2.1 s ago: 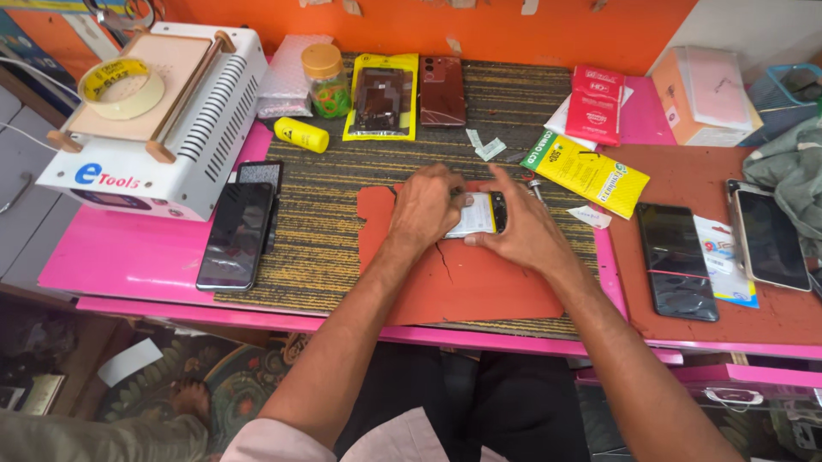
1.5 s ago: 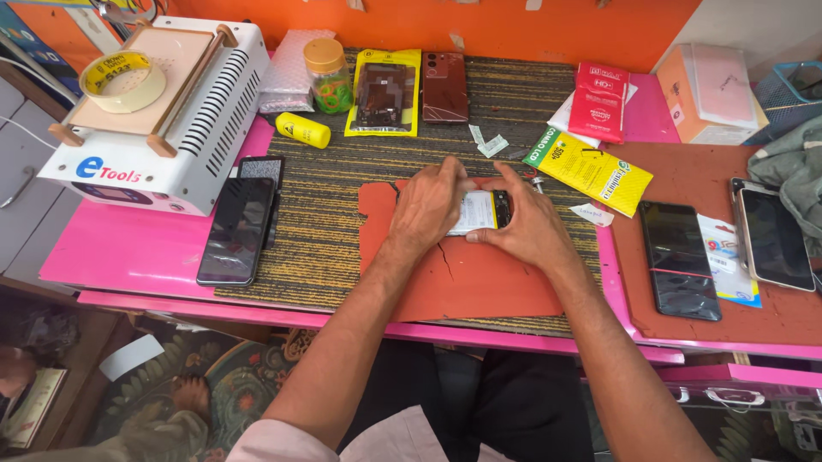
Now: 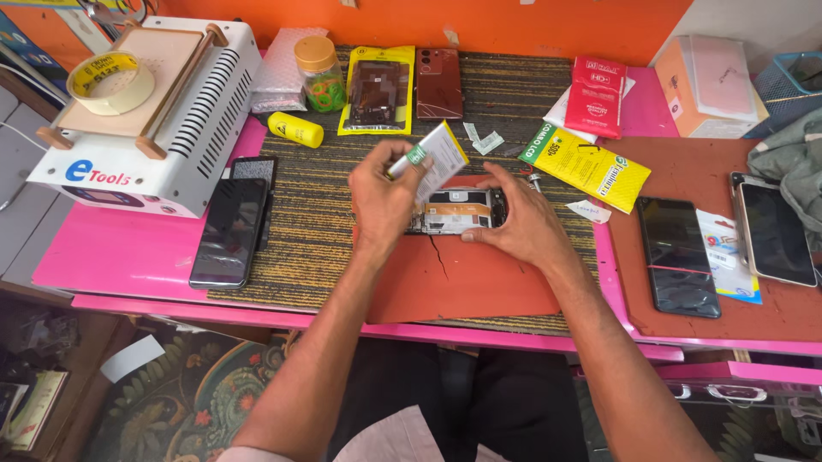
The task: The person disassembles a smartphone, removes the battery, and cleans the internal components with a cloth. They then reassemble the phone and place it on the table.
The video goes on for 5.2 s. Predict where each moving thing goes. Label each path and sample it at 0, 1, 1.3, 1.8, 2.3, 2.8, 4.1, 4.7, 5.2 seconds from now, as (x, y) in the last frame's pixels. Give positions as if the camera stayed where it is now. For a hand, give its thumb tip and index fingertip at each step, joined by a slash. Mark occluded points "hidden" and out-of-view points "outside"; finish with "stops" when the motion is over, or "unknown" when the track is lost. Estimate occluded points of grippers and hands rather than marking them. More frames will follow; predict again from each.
white and yellow phone battery: (432, 162) (442, 196) (448, 197) (458, 201) (463, 184) (490, 187) (475, 190) (473, 197) (483, 190)
left hand: (423, 160)/(415, 154) (415, 177)/(426, 164) (423, 177)/(431, 164) (431, 176)/(435, 164) (457, 182)/(452, 163) (456, 186)/(450, 162) (459, 192)/(461, 175) (459, 194)/(458, 163) (462, 195)/(470, 181)
right hand: (464, 242)/(488, 164) (466, 240)/(490, 162) (464, 235)/(481, 164) (476, 225)/(494, 174) (484, 233)/(473, 216) (495, 199)/(501, 187) (493, 204)/(488, 183) (479, 227)/(482, 193) (493, 203)/(511, 182)

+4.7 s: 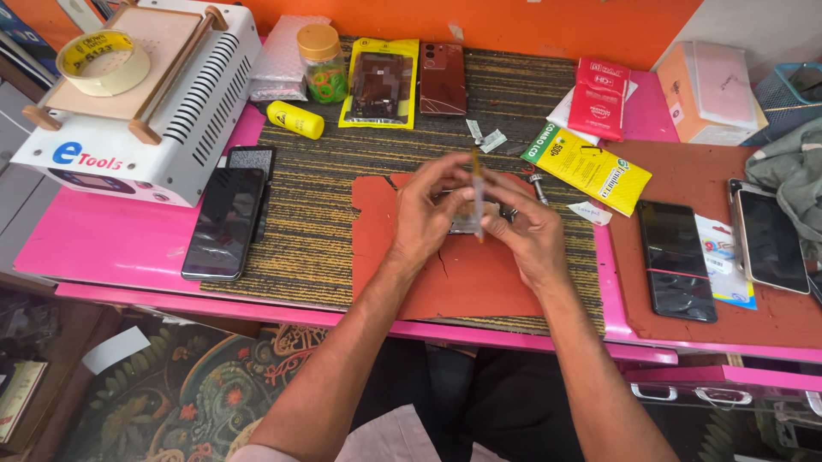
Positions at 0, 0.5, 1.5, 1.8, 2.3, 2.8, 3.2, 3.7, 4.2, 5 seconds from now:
white and yellow phone battery: (478, 194) (487, 188) (494, 194) (528, 184) (486, 211) (469, 224) (468, 225) (465, 225) (491, 231) (491, 231)
silver precision screwdriver: (539, 191) (539, 191) (539, 191) (539, 191) (539, 191) (539, 191) (539, 191) (539, 191) (546, 192) (548, 175)
left hand: (464, 191)/(464, 159) (466, 192)/(474, 177) (467, 194)/(472, 176) (426, 179)/(432, 148) (426, 247)/(426, 182) (425, 251)/(423, 184) (426, 250)/(423, 183) (426, 249)/(423, 183) (434, 251)/(437, 202) (475, 214)/(485, 198)
right hand: (483, 224)/(487, 191) (498, 200)/(516, 180) (502, 197)/(503, 186) (533, 188)/(539, 169) (496, 197)/(491, 182) (475, 205)/(468, 194) (474, 210)/(470, 195) (468, 219)/(465, 200) (538, 194)/(547, 171) (526, 186)/(572, 151)

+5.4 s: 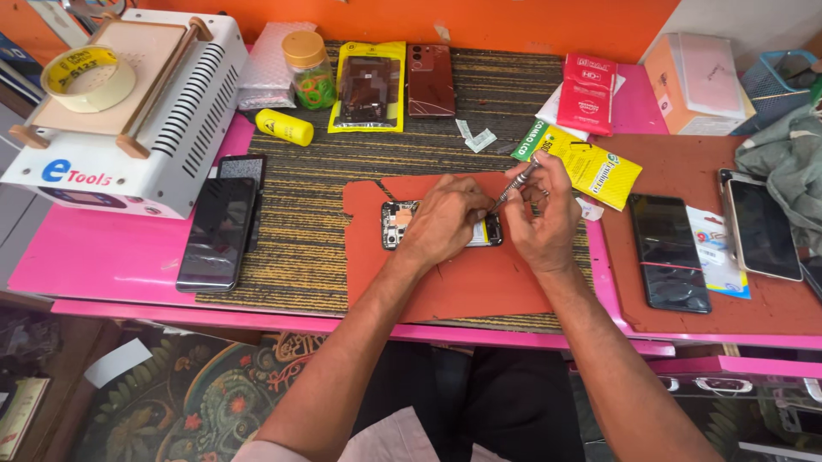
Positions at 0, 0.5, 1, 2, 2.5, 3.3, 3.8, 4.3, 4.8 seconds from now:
right hand: (513, 191)/(540, 152) (493, 199)/(520, 162) (485, 201)/(520, 165) (509, 190)/(548, 151) (504, 191)/(549, 149) (497, 195)/(538, 157) (496, 190)/(535, 153) (499, 193)/(533, 161) (502, 192)/(552, 161)

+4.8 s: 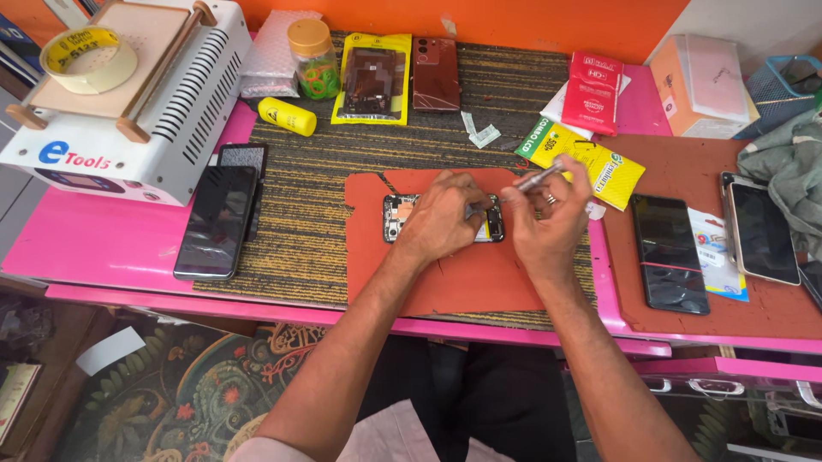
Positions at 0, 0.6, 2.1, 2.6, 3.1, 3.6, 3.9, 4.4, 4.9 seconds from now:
silver precision screwdriver: (534, 180) (527, 177) (520, 182) (512, 187) (512, 188) (519, 179) (525, 180) (523, 179) (514, 182)
right hand: (510, 188)/(563, 157) (508, 188)/(553, 146) (498, 194)/(540, 152) (492, 203)/(533, 167) (511, 204)/(538, 155) (504, 192)/(547, 149) (498, 194)/(551, 154) (498, 189)/(549, 147) (488, 201)/(535, 158)

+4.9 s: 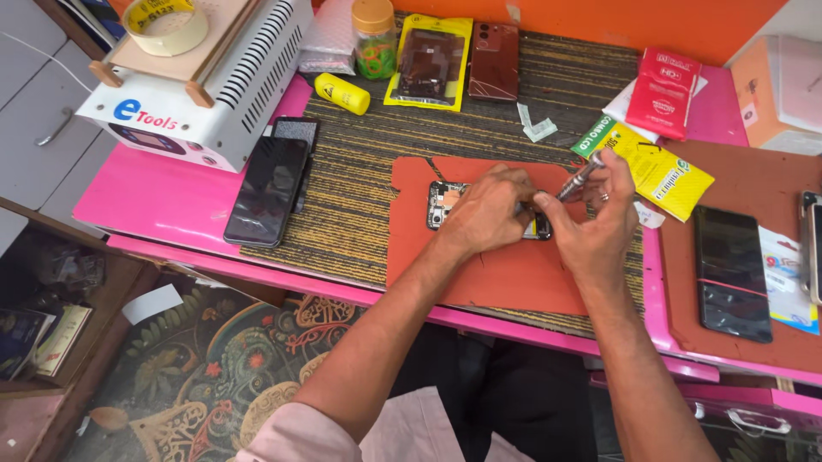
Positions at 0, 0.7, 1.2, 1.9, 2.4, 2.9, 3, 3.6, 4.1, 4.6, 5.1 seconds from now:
silver precision screwdriver: (577, 180) (588, 173) (584, 180) (588, 179) (593, 180) (585, 178) (582, 190) (584, 184) stops
right hand: (544, 198)/(606, 156) (565, 191)/(621, 146) (556, 194)/(617, 152) (577, 191)/(631, 145) (581, 195)/(634, 149) (574, 194)/(621, 151) (556, 199)/(612, 163) (554, 191)/(620, 157) (559, 190)/(619, 154) (567, 191)/(618, 151) (566, 192)/(615, 155)

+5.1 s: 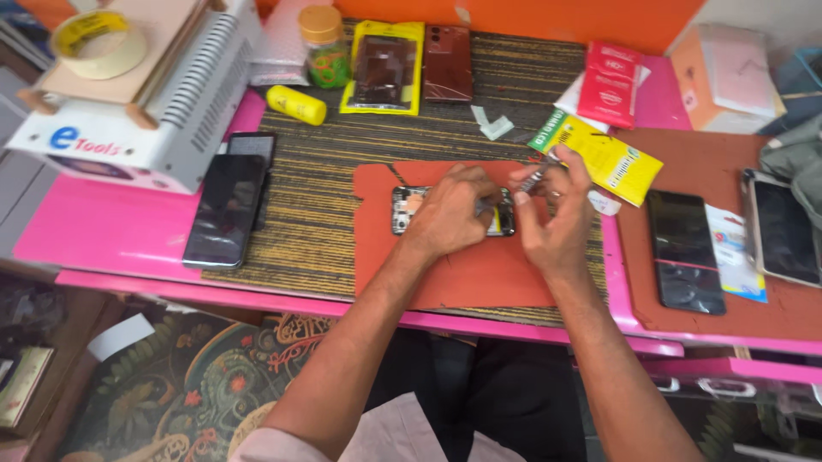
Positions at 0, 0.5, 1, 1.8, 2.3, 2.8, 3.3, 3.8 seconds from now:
right hand: (519, 189)/(560, 151) (519, 188)/(561, 144) (506, 188)/(556, 145) (529, 180)/(578, 140) (523, 183)/(570, 143) (519, 184)/(561, 147) stops

